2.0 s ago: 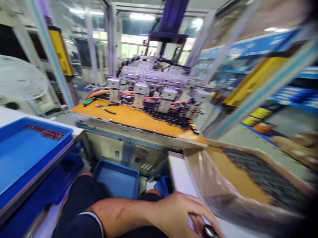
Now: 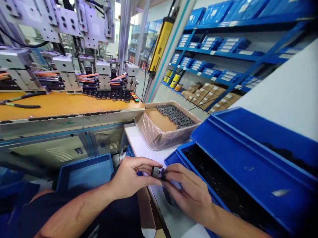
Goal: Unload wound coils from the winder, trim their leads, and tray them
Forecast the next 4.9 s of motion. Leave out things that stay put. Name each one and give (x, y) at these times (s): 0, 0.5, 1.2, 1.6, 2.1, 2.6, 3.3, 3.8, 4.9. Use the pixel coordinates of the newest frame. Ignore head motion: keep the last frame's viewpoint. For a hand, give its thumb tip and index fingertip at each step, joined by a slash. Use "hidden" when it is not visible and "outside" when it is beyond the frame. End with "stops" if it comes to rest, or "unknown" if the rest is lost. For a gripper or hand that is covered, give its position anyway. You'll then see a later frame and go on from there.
steel stator core: (156, 172) (160, 175) (160, 184) (165, 182) (165, 177) (165, 179) (108, 97) hidden hidden
black plastic end cap: (163, 174) (165, 177) (164, 187) (166, 179) (167, 174) (166, 176) hidden hidden hidden
left hand: (164, 187)/(161, 167) (167, 191)/(163, 169) (165, 201)/(164, 177) (175, 203)/(169, 174) (167, 184)/(168, 168) (165, 188)/(168, 175) (110, 101)/(111, 97) (169, 117)/(167, 114) (151, 188)/(152, 173)
right hand: (165, 177)/(162, 179) (171, 179)/(167, 172) (171, 194)/(166, 185) (173, 189)/(167, 181) (171, 181)/(168, 175) (172, 184)/(165, 176) (192, 167)/(190, 171) unknown

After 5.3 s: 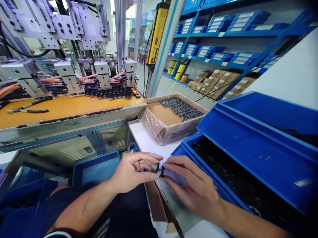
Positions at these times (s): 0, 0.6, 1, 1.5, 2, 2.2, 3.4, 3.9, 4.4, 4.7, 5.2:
steel stator core: (155, 167) (158, 170) (159, 172) (157, 171) (157, 171) (157, 172) (148, 164) (130, 150) (113, 157) (49, 181) (8, 156)
black plastic end cap: (162, 171) (163, 172) (163, 174) (162, 173) (161, 173) (162, 174) (148, 161) (127, 150) (110, 157) (45, 182) (6, 157)
black plastic end cap: hidden hidden hidden hidden hidden hidden hidden hidden (155, 137) (53, 182) (11, 154)
left hand: (160, 180)/(159, 164) (165, 188)/(162, 164) (164, 189)/(161, 165) (163, 188)/(160, 165) (163, 188)/(160, 165) (164, 189)/(160, 165) (153, 172)/(152, 162) (139, 160)/(132, 142) (121, 174)/(117, 150) (58, 202)/(53, 171) (16, 165)/(10, 146)

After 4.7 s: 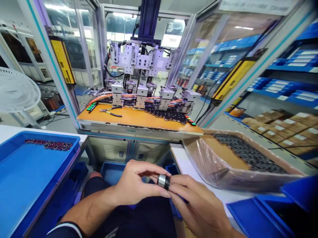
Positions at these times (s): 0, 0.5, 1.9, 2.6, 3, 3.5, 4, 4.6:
side cutters with black and green handles: (111, 112) (111, 112) (111, 112) (111, 112) (112, 113) (117, 101) (125, 88) (122, 61)
steel stator core: (162, 180) (120, 146) (151, 100) hidden hidden hidden hidden hidden
black plastic end cap: (158, 180) (118, 146) hidden hidden hidden hidden hidden hidden
black plastic end cap: (167, 183) (122, 146) hidden hidden hidden hidden hidden hidden
left hand: (169, 201)/(169, 175) (125, 155)/(123, 141) (129, 89)/(127, 96) (116, 104)/(117, 113) (110, 103)/(112, 111) (116, 93)/(118, 98) (119, 72)/(128, 83) (114, 110)/(114, 109)
right hand: (172, 188)/(167, 190) (124, 148)/(122, 143) (153, 101)/(150, 100) (128, 114)/(128, 103) (114, 113)/(112, 108) (118, 99)/(116, 97) (127, 78)/(119, 90) (117, 56)/(119, 63)

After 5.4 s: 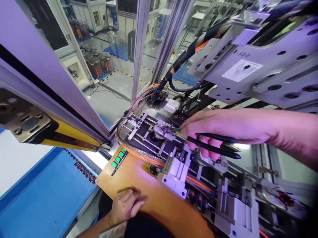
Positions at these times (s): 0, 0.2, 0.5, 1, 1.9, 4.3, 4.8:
side cutters with black and green handles: (200, 139) (200, 139) (203, 143) outside outside hidden outside
right hand: (181, 134)/(186, 146) (181, 135)/(186, 146) (182, 134)/(187, 147) (294, 187)/(300, 199) (268, 187)/(308, 214) unknown

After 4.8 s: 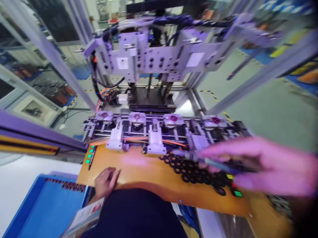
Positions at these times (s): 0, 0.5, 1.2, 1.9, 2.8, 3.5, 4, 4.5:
side cutters with black and green handles: (211, 163) (144, 167) (141, 171) (144, 171) stops
copper-wound stator coil: (104, 116) (104, 116) (104, 116) (104, 116) (105, 116) (103, 116) (105, 174) hidden
copper-wound stator coil: (137, 117) (137, 117) (137, 117) (137, 117) (135, 116) (128, 117) (124, 177) hidden
copper-wound stator coil: (215, 120) (215, 120) (215, 120) (215, 120) (215, 120) (215, 120) (215, 120) (206, 123)
left hand: (118, 173)/(116, 171) (139, 189)/(139, 179) (112, 175)/(111, 165) (101, 206)/(100, 213) (105, 120)/(106, 114) (104, 117)/(105, 111) (107, 176)/(109, 177) (127, 169)/(131, 163)
right hand: (206, 136)/(198, 147) (144, 168)/(145, 167) (148, 184)/(146, 177) (143, 193)/(139, 188) (137, 122)/(135, 118) (129, 122)/(131, 124) (124, 180)/(124, 182) (208, 141)/(203, 133)

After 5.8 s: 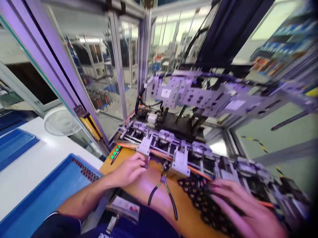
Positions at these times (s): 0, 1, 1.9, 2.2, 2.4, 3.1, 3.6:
unwound stator with black caps: hidden (201, 202) (147, 157) (139, 124) stops
left hand: (147, 171)/(148, 173) (129, 180)/(130, 175) (137, 178)/(136, 164) (135, 178)/(133, 163) (137, 178)/(135, 162) (138, 179)/(136, 163) (135, 175)/(134, 161)
right hand: (197, 203)/(193, 197) (196, 210)/(193, 207) (148, 158)/(146, 159) (141, 126)/(139, 127) (140, 125)/(139, 126) (139, 126)/(140, 127) (148, 129)/(140, 126)

